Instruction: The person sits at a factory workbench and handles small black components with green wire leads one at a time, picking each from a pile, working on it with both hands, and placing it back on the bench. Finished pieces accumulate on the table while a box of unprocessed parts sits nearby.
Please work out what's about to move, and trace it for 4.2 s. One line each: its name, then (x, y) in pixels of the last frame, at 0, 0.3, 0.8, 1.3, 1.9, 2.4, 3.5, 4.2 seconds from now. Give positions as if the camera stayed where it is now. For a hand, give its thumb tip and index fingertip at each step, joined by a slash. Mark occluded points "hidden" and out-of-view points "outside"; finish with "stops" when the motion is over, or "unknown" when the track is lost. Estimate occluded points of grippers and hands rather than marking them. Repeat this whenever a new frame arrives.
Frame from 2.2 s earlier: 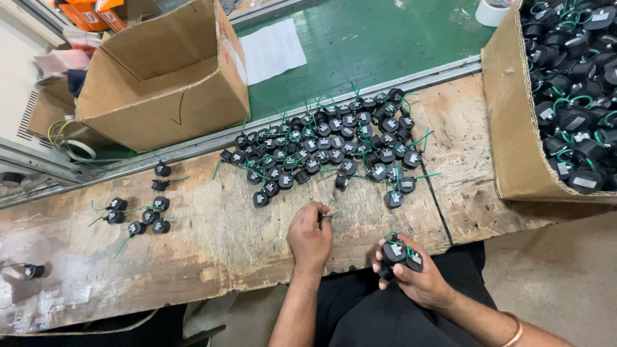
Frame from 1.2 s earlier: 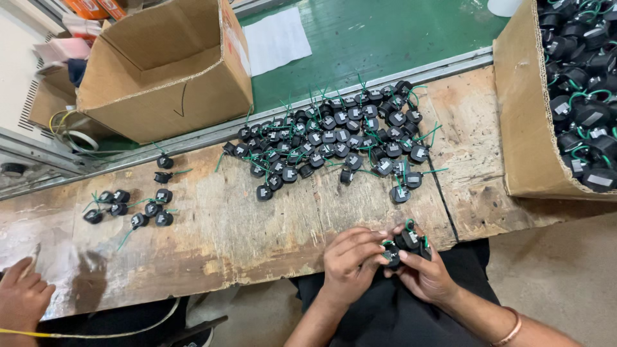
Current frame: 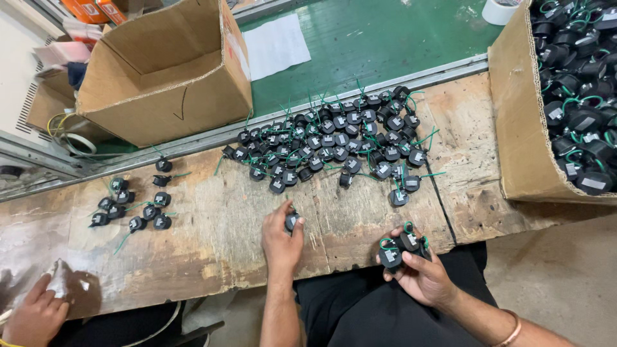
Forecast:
bunch of black components with green leads: (414, 244) (414, 240) (412, 246) (412, 245) (412, 249) (453, 258) hidden hidden
black component with green lead: (390, 256) (390, 244) (387, 246) (386, 240) (385, 248) (423, 250) hidden hidden
black component with green lead: (292, 222) (347, 245) (388, 268) (386, 262) (385, 270) (423, 267) hidden hidden
black component with green lead: (277, 186) (277, 186) (277, 186) (277, 186) (277, 186) (277, 186) (277, 186) (375, 260)
left hand: (301, 222)/(290, 201) (352, 256)/(325, 211) (380, 256)/(367, 220) (379, 267)/(370, 260) (318, 221)/(315, 221) (304, 222)/(302, 224) (300, 194)/(277, 178) (359, 255)/(357, 248)
right hand: (407, 255)/(397, 233) (406, 251)/(399, 225) (402, 266)/(396, 234) (400, 261)/(398, 231) (399, 267)/(394, 236) (434, 274)/(429, 245) (539, 111)/(543, 93) (368, 270)/(362, 232)

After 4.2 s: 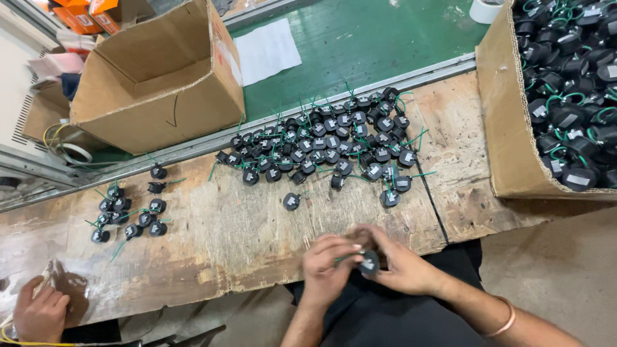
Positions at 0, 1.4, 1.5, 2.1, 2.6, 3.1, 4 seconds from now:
black component with green lead: (368, 261) (379, 259) (377, 275) hidden hidden hidden hidden
black component with green lead: (291, 201) (331, 255) (355, 267) (345, 284) (371, 264) (363, 270) (375, 273)
cluster of black components with green leads: (129, 212) (129, 212) (129, 212) (129, 212) (129, 212) (144, 201) (265, 199)
left hand: (354, 256)/(352, 249) (344, 245)/(343, 237) (368, 255)/(368, 248) (379, 260)/(364, 262) (174, 239)/(136, 245) (146, 170)/(117, 162) (236, 175)/(227, 168)
right hand: (364, 271)/(357, 233) (371, 280)/(365, 243) (370, 284)/(367, 257) (379, 277)/(373, 257) (392, 265)/(384, 237) (384, 275)/(375, 273) (388, 266)/(382, 265)

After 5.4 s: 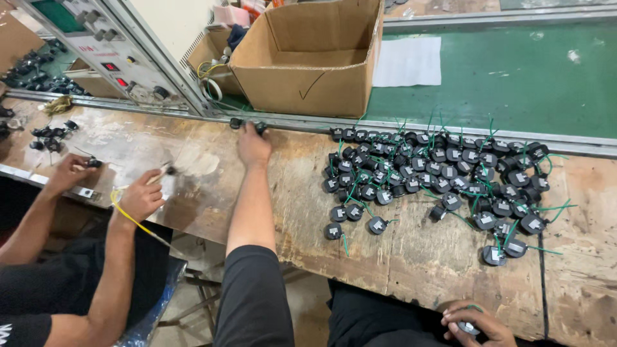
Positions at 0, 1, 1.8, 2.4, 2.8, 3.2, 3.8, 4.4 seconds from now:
black component with green lead: (469, 328) (457, 330) (452, 331) (451, 336) (455, 337) hidden hidden hidden
cluster of black components with green leads: (348, 191) (348, 191) (402, 223) (434, 221) stops
black component with green lead: (260, 128) (307, 156) (336, 181) stops
black component with green lead: (236, 123) hidden (324, 159) stops
black component with green lead: (333, 231) (333, 231) (333, 231) (382, 250) (351, 260) (429, 332) (423, 343) (455, 341)
black component with green lead: hidden hidden hidden (375, 234) (375, 234) (375, 234) (375, 234) (356, 238)
left hand: (273, 118)/(249, 105) (323, 148)/(319, 138) (401, 211)/(381, 189) (377, 269)/(386, 262) (355, 264)/(357, 257) (423, 313)/(438, 314) (428, 330)/(407, 318) (348, 234)/(351, 227)
right hand: (444, 320)/(439, 314) (441, 329)/(438, 326) (434, 330)/(432, 329) (434, 337)/(430, 336) (435, 338)/(432, 336) (405, 342)/(418, 297) outside/(414, 328) (417, 340)/(424, 323)

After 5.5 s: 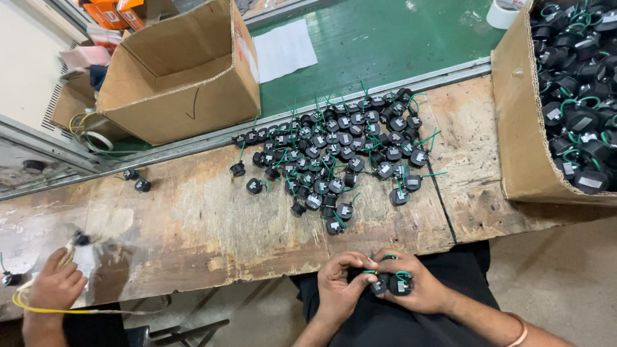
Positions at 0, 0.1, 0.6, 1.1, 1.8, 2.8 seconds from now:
black component with green lead: (400, 284) (402, 285) (411, 263) (411, 259) (413, 254) (416, 251)
black component with green lead: (379, 284) (380, 285) (388, 258) (390, 252) (395, 243) (400, 241)
black component with green lead: (313, 201) (313, 201) (313, 202) (308, 207) (380, 262) (385, 258)
black component with green lead: (298, 208) (298, 208) (298, 208) (298, 208) (298, 208) (285, 239)
left hand: (376, 278)/(363, 265) (364, 270)/(352, 252) (313, 203)/(306, 187) (304, 208)/(304, 199) (375, 266)/(372, 257) (292, 238)/(284, 229)
right hand: (378, 297)/(370, 274) (381, 296)/(373, 274) (388, 274)/(376, 253) (390, 269)/(379, 245) (390, 259)/(382, 236) (402, 254)/(385, 235)

